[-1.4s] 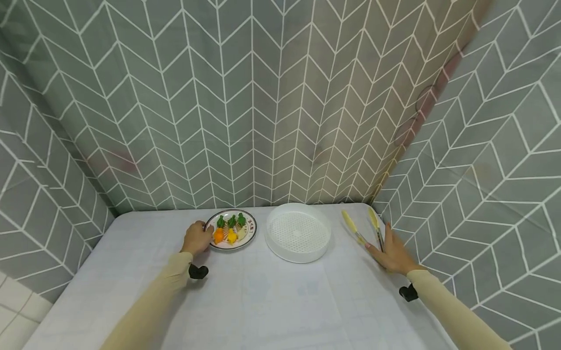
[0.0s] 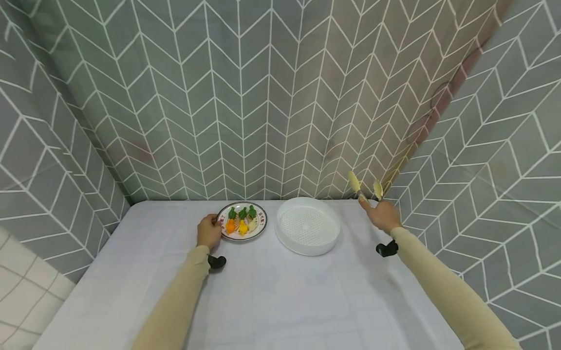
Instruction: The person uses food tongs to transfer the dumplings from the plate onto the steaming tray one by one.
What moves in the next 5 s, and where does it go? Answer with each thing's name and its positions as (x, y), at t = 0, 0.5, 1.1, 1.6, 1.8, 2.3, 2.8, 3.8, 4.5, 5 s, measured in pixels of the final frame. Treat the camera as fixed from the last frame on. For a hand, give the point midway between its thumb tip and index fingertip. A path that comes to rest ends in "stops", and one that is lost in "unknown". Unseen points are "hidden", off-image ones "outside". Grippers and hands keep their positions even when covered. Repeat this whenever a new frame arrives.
yellow-tipped food tongs: (373, 199) (302, 208) (273, 223) (271, 225) (270, 225) (269, 228) (276, 219) (309, 214) (305, 218) (302, 219)
pale white dumpling: (253, 225) (253, 225) (253, 225) (253, 225) (252, 222) (253, 222) (259, 212) (294, 208) (292, 212) (290, 213)
right hand: (368, 206) (301, 218) (269, 229) (263, 229) (261, 231) (262, 236) (270, 222) (303, 219) (299, 223) (299, 224)

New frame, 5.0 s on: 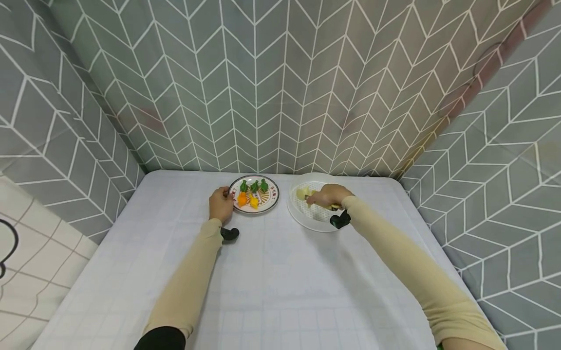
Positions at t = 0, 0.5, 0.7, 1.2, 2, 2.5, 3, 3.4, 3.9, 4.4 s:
yellow-tipped food tongs: (316, 199) (314, 181) (300, 181) (285, 197) (281, 197) (285, 191) (313, 171) (336, 176) (339, 191) (337, 196)
green dumpling: (264, 186) (264, 186) (264, 186) (264, 186) (265, 184) (270, 182) (296, 162) (318, 169) (322, 184) (318, 188)
right hand: (312, 204) (313, 189) (299, 187) (281, 202) (278, 198) (281, 196) (308, 176) (332, 183) (336, 196) (334, 200)

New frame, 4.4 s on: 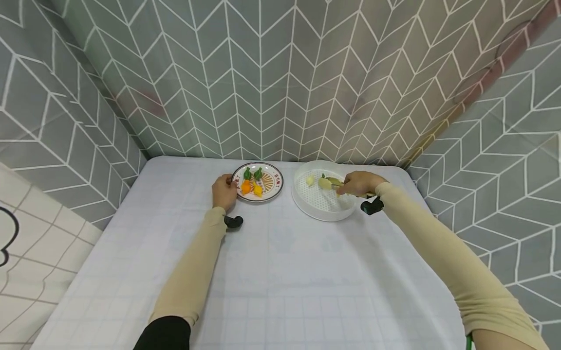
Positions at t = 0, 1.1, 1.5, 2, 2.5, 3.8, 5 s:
yellow-tipped food tongs: (344, 187) (346, 177) (329, 158) (310, 163) (284, 188) (285, 190) (358, 181)
yellow dumpling: (258, 190) (258, 190) (258, 190) (258, 190) (258, 190) (264, 184) (338, 175)
right hand: (340, 191) (346, 185) (333, 166) (313, 174) (286, 196) (283, 197) (359, 187)

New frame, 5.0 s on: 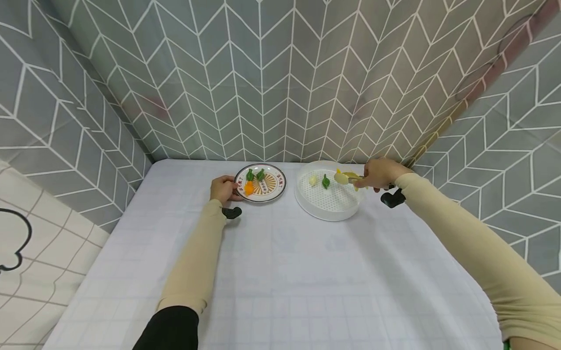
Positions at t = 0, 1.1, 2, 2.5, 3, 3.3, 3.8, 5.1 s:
yellow-tipped food tongs: (360, 180) (362, 191) (315, 171) (287, 185) (283, 184) (279, 185) (280, 185) (284, 180)
right hand: (361, 186) (364, 199) (316, 180) (287, 190) (281, 188) (279, 189) (279, 186) (283, 183)

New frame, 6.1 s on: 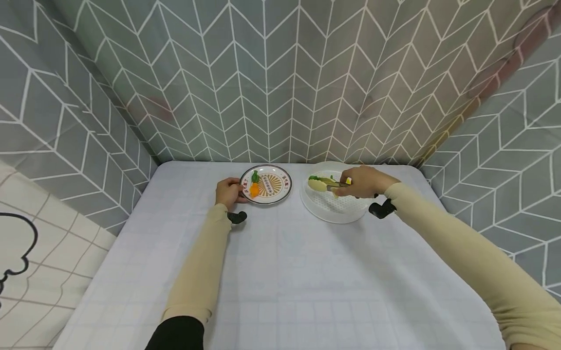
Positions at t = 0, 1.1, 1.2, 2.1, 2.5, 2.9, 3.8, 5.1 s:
yellow-tipped food tongs: (337, 186) (343, 201) (343, 202) (316, 184) (279, 195) (273, 200) (274, 198) (359, 188)
green dumpling: (315, 179) (323, 195) stops
orange dumpling: (255, 190) (255, 190) (255, 190) (255, 190) (255, 190) (255, 190) (260, 184) (339, 179)
right hand: (339, 192) (345, 206) (346, 208) (319, 189) (281, 199) (273, 206) (273, 201) (356, 194)

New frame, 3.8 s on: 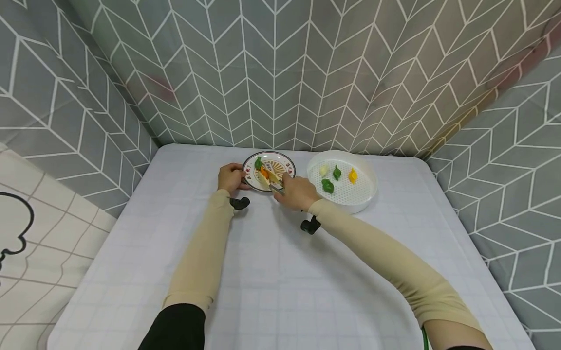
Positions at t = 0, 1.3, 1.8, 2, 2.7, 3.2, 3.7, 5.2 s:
yellow-tipped food tongs: (279, 188) (368, 181) (365, 193) (365, 194) (371, 198) (345, 165) (287, 173) (316, 162)
orange dumpling: (265, 173) (347, 171) (346, 184) (346, 186) (343, 191) stops
green dumpling: (259, 163) (259, 163) (259, 163) (259, 163) (259, 163) (259, 163) (259, 163) (292, 148)
right hand: (277, 191) (364, 187) (365, 198) (364, 199) (374, 203) (345, 169) (288, 176) (311, 165)

